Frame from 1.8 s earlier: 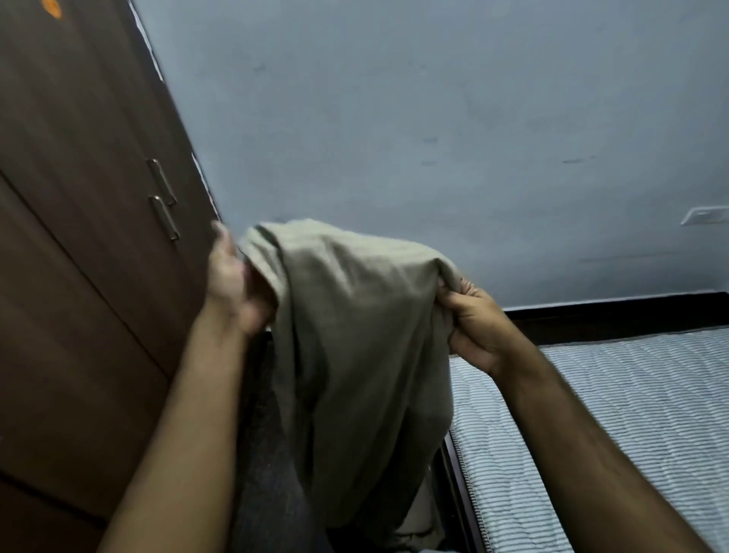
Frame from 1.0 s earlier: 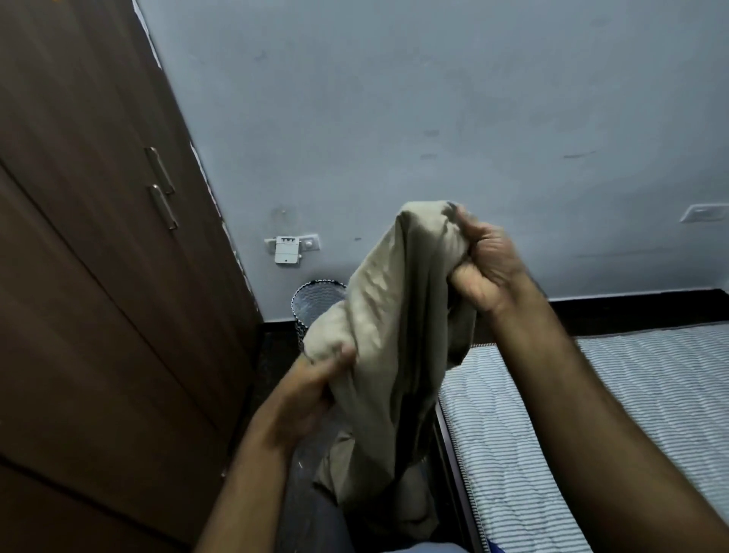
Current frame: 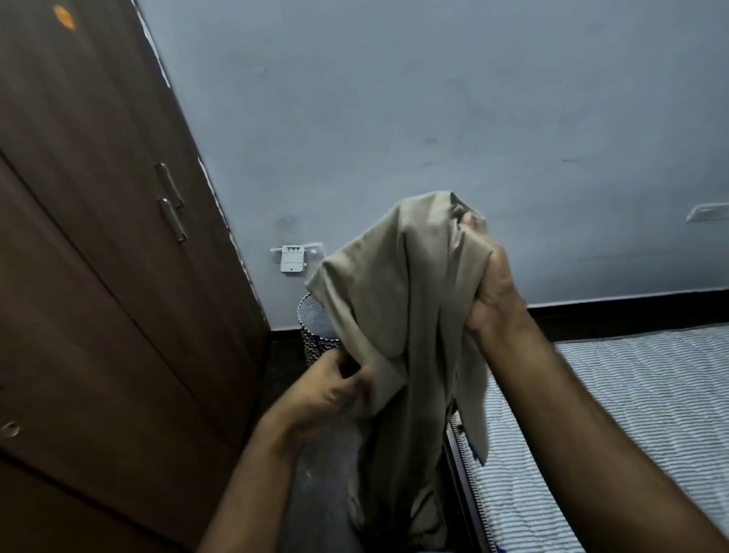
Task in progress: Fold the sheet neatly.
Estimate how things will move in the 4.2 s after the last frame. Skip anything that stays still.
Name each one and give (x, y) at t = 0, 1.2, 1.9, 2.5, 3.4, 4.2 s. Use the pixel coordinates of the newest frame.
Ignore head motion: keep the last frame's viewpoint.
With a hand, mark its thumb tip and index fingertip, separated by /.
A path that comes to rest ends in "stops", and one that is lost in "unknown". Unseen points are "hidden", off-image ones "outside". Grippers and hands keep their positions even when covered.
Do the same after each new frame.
olive-khaki bed sheet: (410, 342) (351, 398) (347, 405) (365, 404) (354, 407) (357, 306)
left hand: (384, 360)/(384, 355) (240, 270)/(302, 272) (215, 300)/(257, 299) (255, 250)/(303, 271) (283, 308)/(268, 273) (244, 136)/(261, 120)
right hand: (461, 210)/(429, 213) (382, 325)/(377, 313) (435, 270)/(413, 284) (449, 274)/(389, 295) (382, 341)/(383, 307) (406, 123)/(395, 112)

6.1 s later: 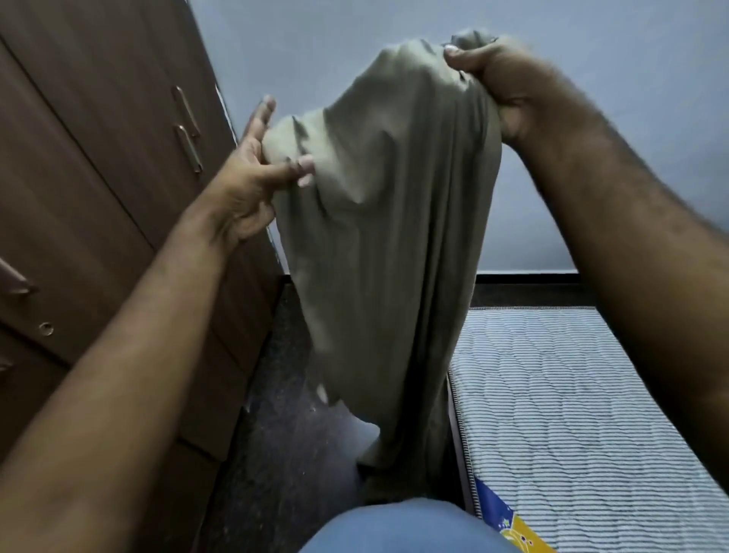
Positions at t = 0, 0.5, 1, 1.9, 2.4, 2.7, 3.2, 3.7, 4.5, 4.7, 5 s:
olive-khaki bed sheet: (387, 251) (358, 254) (322, 291) (334, 304) (350, 286) (343, 299) (318, 344) (345, 347) (368, 341) (366, 349) (362, 361)
left hand: (319, 163)/(280, 106) (290, 104)/(278, 59) (235, 127)/(235, 97) (216, 231)/(298, 282) (301, 240)/(322, 238) (249, 208)/(275, 205) (202, 205)/(233, 243) (225, 267)/(232, 295) (264, 282)/(278, 295) (276, 277)/(291, 288) (273, 310)/(273, 317)
right hand: (435, 65)/(466, 58) (415, 195)/(400, 198) (408, 175)/(355, 203) (334, 168)/(321, 161) (356, 171)/(334, 176) (393, 162)/(369, 165) (397, 206)/(366, 232) (393, 192)/(355, 237) (414, 188)/(368, 237) (403, 203)/(363, 256) (393, 215)/(367, 268)

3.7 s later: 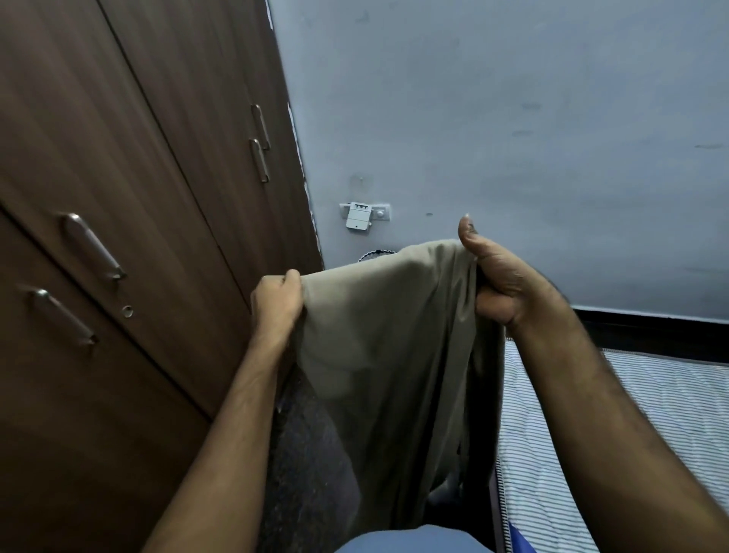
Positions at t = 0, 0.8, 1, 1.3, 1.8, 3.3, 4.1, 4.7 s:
olive-khaki bed sheet: (396, 365) (419, 362) (416, 370) (410, 381) (407, 385) (411, 386) (394, 384) (414, 369)
left hand: (290, 274)/(293, 301) (322, 291)/(334, 306) (334, 288)/(345, 300) (326, 319)/(326, 326) (303, 321)/(295, 333) (324, 350)/(324, 359) (288, 298)/(290, 299) (288, 291)/(294, 294)
right hand: (461, 218)/(417, 258) (484, 216)/(431, 260) (470, 230)/(423, 277) (458, 240)/(424, 289) (436, 266)/(450, 298) (456, 273)/(434, 281) (477, 287)/(466, 289) (482, 264)/(475, 278)

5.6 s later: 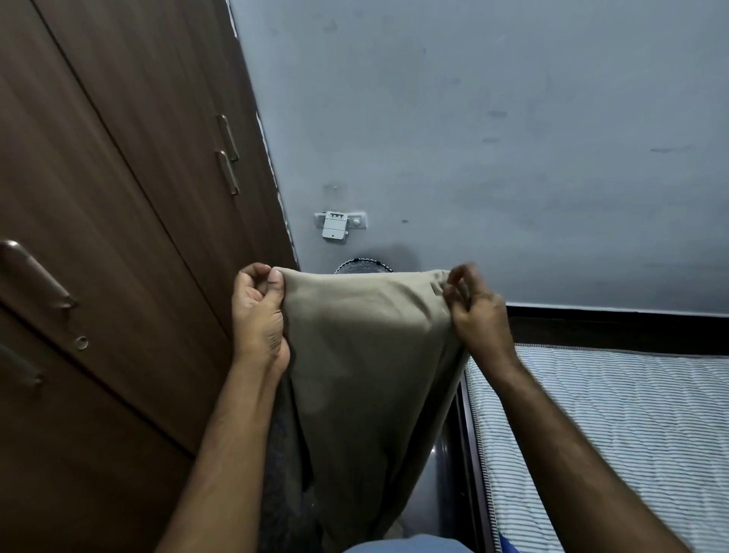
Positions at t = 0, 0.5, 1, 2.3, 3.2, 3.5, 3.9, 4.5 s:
olive-khaki bed sheet: (364, 382) (361, 392) (402, 378) (383, 359) (381, 429) (369, 459) (369, 446) (379, 436)
left hand: (279, 274)/(269, 270) (322, 284)/(292, 255) (349, 319)/(386, 332) (339, 270)/(337, 278) (340, 372)/(333, 379) (330, 473)/(328, 419) (309, 375)/(305, 356) (305, 404)/(320, 358)
right hand: (448, 290)/(452, 284) (412, 305)/(414, 322) (433, 250)/(428, 272) (449, 259)/(440, 263) (424, 360)/(423, 355) (416, 379)/(413, 378) (415, 432)/(412, 416) (439, 345)/(431, 344)

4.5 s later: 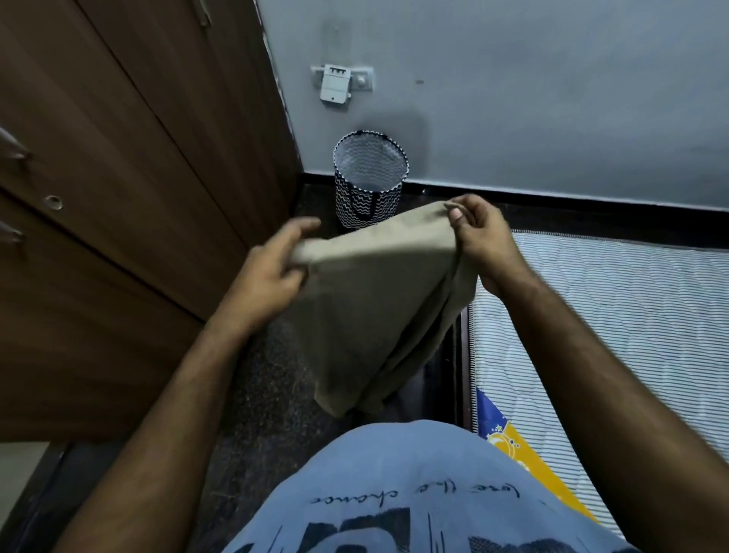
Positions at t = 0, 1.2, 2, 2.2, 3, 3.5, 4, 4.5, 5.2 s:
olive-khaki bed sheet: (378, 302) (448, 275) (392, 261) (374, 241) (441, 196) (604, 199) (618, 203) (478, 239) (443, 233)
left hand: (302, 268)/(317, 221) (359, 250)/(413, 283) (352, 149)/(357, 137) (322, 116)/(320, 97) (400, 121)/(384, 46) (604, 49)/outside (618, 8)/outside (514, 111)/(538, 76) (478, 104)/(496, 89)
right hand: (451, 214)/(443, 211) (457, 162)/(444, 147) (499, 160)/(492, 151) (496, 174)/(499, 156) (566, 173)/(571, 164) outside outside (724, 250)/(714, 272) (645, 255)/(612, 256)

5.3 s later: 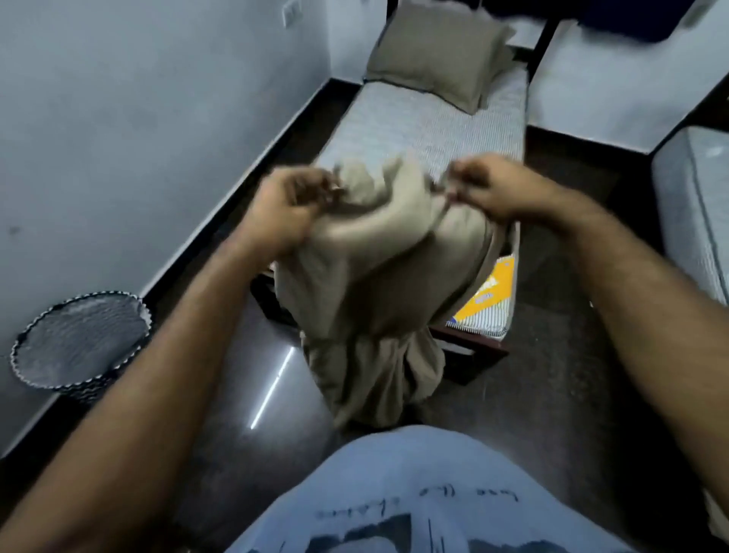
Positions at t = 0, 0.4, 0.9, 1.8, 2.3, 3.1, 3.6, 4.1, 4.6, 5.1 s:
olive-khaki bed sheet: (382, 279) (375, 266) (389, 220) (469, 78) (449, 131) (422, 223) (404, 243) (413, 239) (408, 256) (402, 263)
left hand: (331, 189)/(344, 179) (303, 189)/(316, 173) (299, 133)/(309, 116) outside outside (363, 191)/(366, 206) (360, 243)/(365, 251) (390, 205)/(395, 212) (372, 219)/(373, 219) (372, 214)/(368, 223)
right hand: (443, 168)/(450, 185) (462, 158)/(458, 165) (498, 116)/(494, 120) outside outside (463, 240)/(465, 234) (437, 269)/(443, 271) (445, 221)/(450, 220) (446, 230)/(444, 228) (444, 234)/(441, 240)

